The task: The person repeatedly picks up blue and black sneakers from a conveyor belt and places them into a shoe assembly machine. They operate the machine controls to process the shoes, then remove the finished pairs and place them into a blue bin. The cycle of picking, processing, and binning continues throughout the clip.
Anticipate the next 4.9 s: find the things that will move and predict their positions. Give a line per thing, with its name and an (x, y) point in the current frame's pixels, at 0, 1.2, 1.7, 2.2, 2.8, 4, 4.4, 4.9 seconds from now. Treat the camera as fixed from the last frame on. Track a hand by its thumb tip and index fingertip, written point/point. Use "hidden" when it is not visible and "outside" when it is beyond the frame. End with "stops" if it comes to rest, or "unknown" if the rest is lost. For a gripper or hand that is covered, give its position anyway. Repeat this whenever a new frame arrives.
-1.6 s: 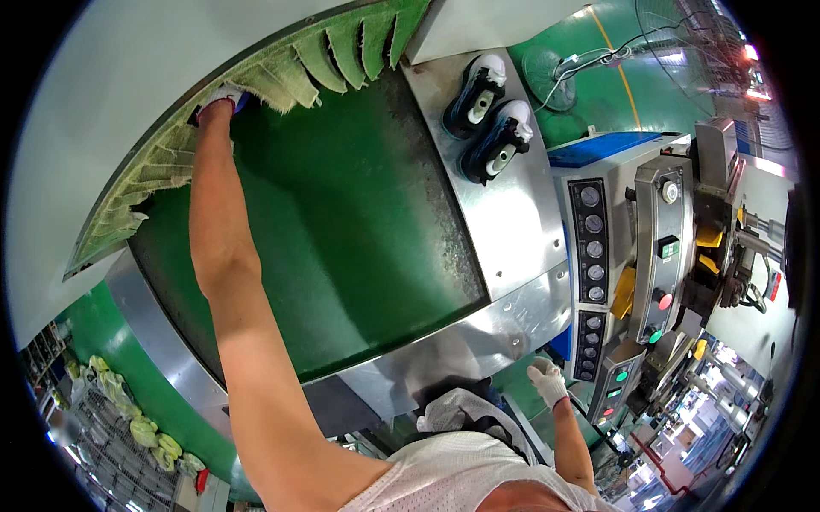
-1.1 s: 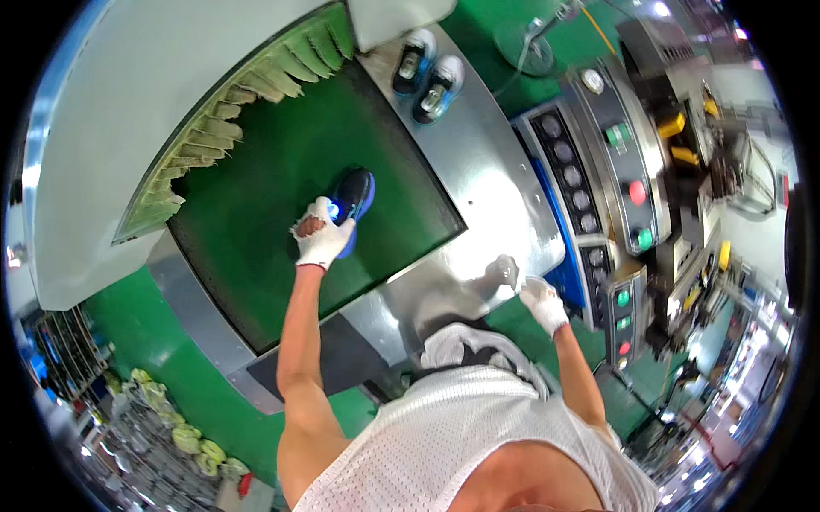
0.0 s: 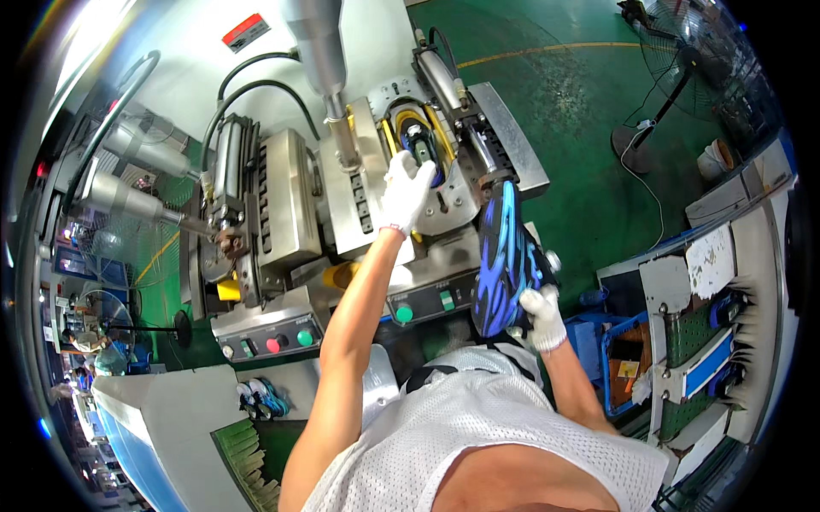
blue and black sneaker: (507, 262) (430, 145) (443, 122) stops
blue and black sneaker: (419, 147) (346, 414) (347, 382) (347, 389) stops
blue and black sneaker: hidden hidden hidden hidden hidden (344, 449) (308, 432) (294, 344)
left hand: (431, 166)/(406, 153) (350, 422)/(330, 418) (370, 382)/(350, 385) (290, 430)/(286, 428) (271, 468)/(270, 472) (358, 453)/(339, 452) (308, 453)/(303, 447) (232, 316)/(242, 289)
right hand: (520, 296)/(508, 279) (414, 148)/(431, 142) (391, 286)/(380, 248) (369, 389)/(352, 358) (360, 379)/(350, 369) (353, 402)/(348, 375) (333, 415)/(335, 388) (320, 352)/(309, 338)

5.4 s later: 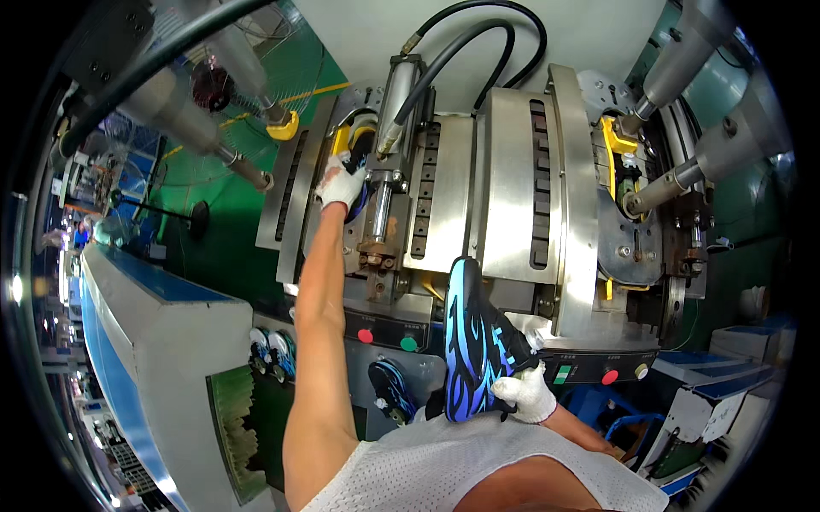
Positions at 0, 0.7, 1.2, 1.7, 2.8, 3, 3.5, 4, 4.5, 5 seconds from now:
blue and black sneaker: (357, 169) (324, 367) (372, 402) (365, 403) (374, 398) stops
blue and black sneaker: (479, 343) (332, 205) (384, 156) (380, 159) hidden hidden hidden hidden hidden hidden
blue and black sneaker: hidden hidden hidden hidden hidden hidden hidden (272, 450) (311, 453) (384, 422)
left hand: (365, 167)/(339, 157) (326, 384)/(304, 376) (386, 416)/(364, 415) (382, 412)/(360, 409) (290, 442)/(283, 444) (254, 446)/(250, 450) (257, 442)/(256, 444) (279, 453)/(276, 452) (309, 450)/(306, 448) (424, 451)/(420, 448)
right hand: (490, 387)/(485, 342) (334, 192)/(337, 183) (372, 138)/(380, 125) (369, 147)/(375, 140) (404, 391)/(391, 365) (403, 394)/(392, 372) (401, 397)/(385, 377) (399, 396)/(391, 375) (378, 412)/(373, 384) (407, 447)/(408, 432)

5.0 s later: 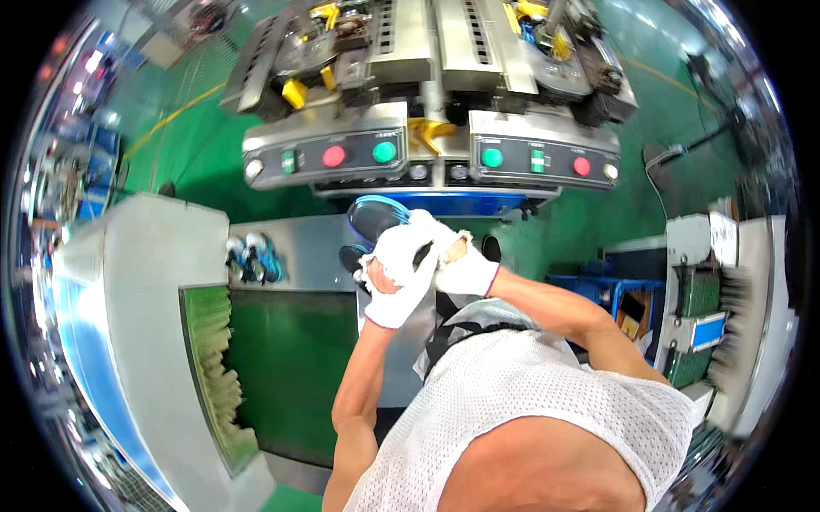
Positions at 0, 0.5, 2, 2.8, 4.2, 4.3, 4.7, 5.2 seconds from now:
blue and black sneaker: hidden (569, 50) (529, 50) (523, 61) (371, 324) (365, 324) (365, 330) (335, 327)
blue and black sneaker: (355, 261) (355, 261) (355, 261) (355, 261) (355, 261) (355, 261) (355, 261) (374, 280)
blue and black sneaker: (384, 223) (604, 167) (571, 46) (594, 59) (526, 49) (526, 49) hidden hidden
left hand: (435, 251)/(431, 239) (506, 146)/(497, 115) (510, 64)/(503, 56) (495, 54)/(484, 52) (392, 325)/(365, 340) (399, 320)/(373, 338) (390, 336)/(383, 345) (358, 342)/(339, 344)
right hand: (414, 264)/(411, 246) (599, 196)/(590, 177) (575, 64)/(573, 57) (587, 74)/(582, 71) (490, 169)/(476, 136) (490, 176)/(471, 146) (380, 278)/(365, 243) (375, 276)/(383, 257)

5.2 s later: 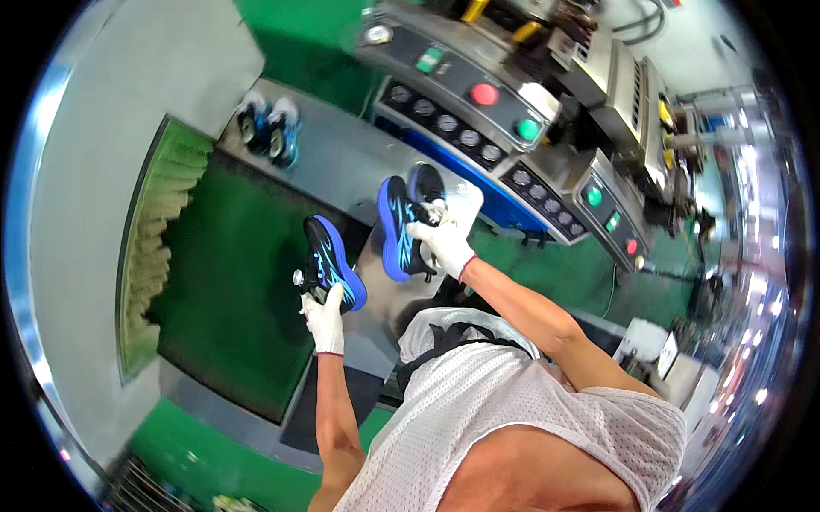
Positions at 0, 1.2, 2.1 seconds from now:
blue and black sneaker: (331, 264) (647, 389) hidden
blue and black sneaker: (401, 230) (598, 435) hidden
left hand: (339, 288)/(310, 279) (636, 393)/(648, 379) (300, 287)/(293, 286)
right hand: (409, 228)/(417, 210) (605, 434)/(599, 448) (516, 274)/(520, 254)

